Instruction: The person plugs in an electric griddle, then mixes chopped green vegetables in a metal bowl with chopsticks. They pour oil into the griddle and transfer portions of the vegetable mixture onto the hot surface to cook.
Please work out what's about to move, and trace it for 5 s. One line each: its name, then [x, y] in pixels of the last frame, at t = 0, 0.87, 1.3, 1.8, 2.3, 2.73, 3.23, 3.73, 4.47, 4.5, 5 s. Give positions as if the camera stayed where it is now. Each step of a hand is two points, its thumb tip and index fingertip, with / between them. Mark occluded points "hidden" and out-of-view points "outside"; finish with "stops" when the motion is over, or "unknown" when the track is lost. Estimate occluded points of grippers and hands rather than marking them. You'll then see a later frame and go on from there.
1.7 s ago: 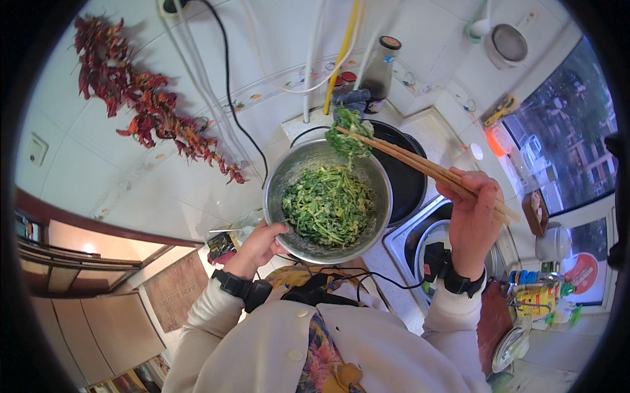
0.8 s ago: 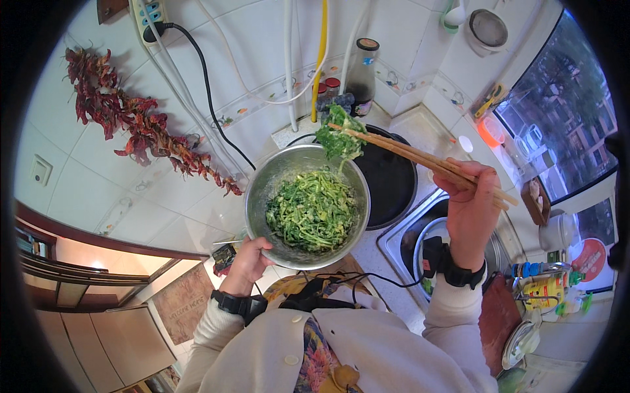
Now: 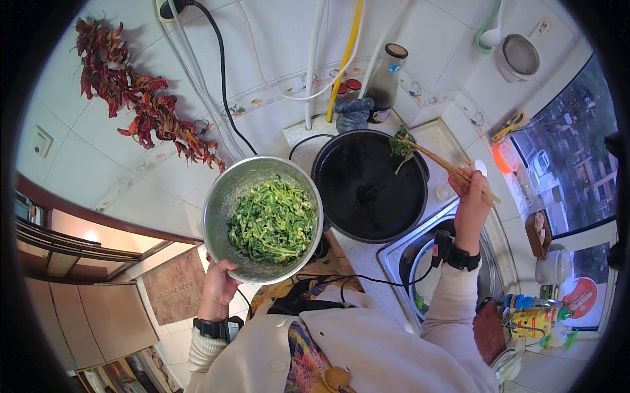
metal bowl of chopped greens: [263, 220] [259, 225] [262, 226] [290, 213] [321, 200] [323, 200] [322, 200] [321, 201] [321, 201] [322, 202] [313, 205]
pair of wooden chopsticks: [449, 170] [429, 166] [429, 165] [460, 152] [377, 193] [363, 204] [362, 204] [362, 206] [359, 211] [360, 211] [356, 215]
leafy clump of battered greens: [402, 145] [388, 150] [388, 149] [405, 115] hidden hidden hidden hidden hidden hidden hidden
left hand: [232, 264]/[233, 248] [231, 270]/[234, 257] [233, 269]/[235, 256] [252, 254]/[253, 235] [284, 234]/[278, 215] [287, 229]/[282, 214] [285, 227]/[281, 212] [285, 228]/[280, 211] [283, 232]/[278, 212] [282, 232]/[278, 213] [268, 233]/[270, 227]
right hand: [477, 173]/[466, 169] [448, 166]/[440, 164] [449, 165]/[439, 163] [495, 162]/[480, 155] [420, 194]/[404, 196] [392, 201]/[380, 202] [391, 201]/[378, 201] [393, 201]/[380, 203] [389, 204]/[379, 208] [389, 204]/[379, 208] [373, 210]/[362, 211]

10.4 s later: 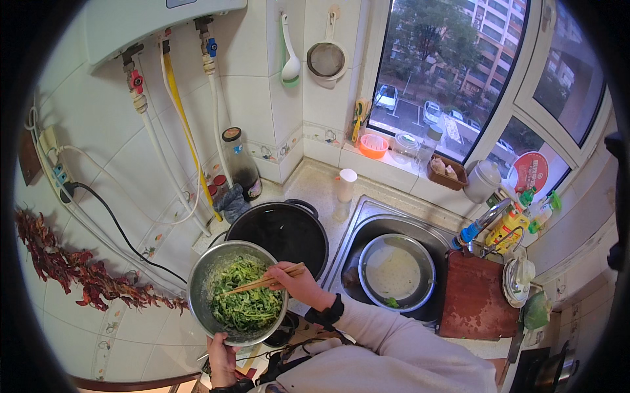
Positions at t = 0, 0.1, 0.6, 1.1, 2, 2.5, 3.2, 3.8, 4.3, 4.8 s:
pair of wooden chopsticks: [264, 281] [264, 281] [264, 280] [264, 281] [264, 281] [264, 281] [264, 281] [270, 276] [278, 264] [275, 266]

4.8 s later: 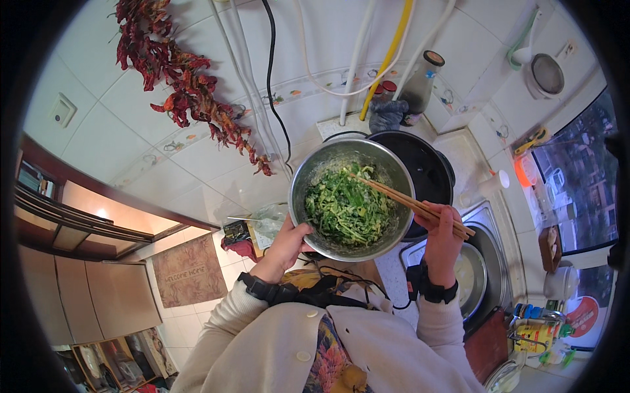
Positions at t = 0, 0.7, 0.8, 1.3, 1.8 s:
metal bowl of chopped greens: [351, 199] [347, 200] [346, 200] [338, 195] [314, 203]
pair of wooden chopsticks: [411, 203] [391, 227] [397, 224] [474, 167] [465, 165]
small clump of battered greens: hidden hidden [350, 201] [411, 123] [429, 139]
left hand: [310, 228]/[308, 210] [304, 229]/[306, 217] [304, 231]/[309, 222] [297, 230]/[301, 220] [277, 242]/[281, 228]
right hand: [446, 209]/[432, 205] [410, 230]/[398, 227] [418, 226]/[404, 224] [513, 194]/[499, 183] [474, 166]/[468, 164]

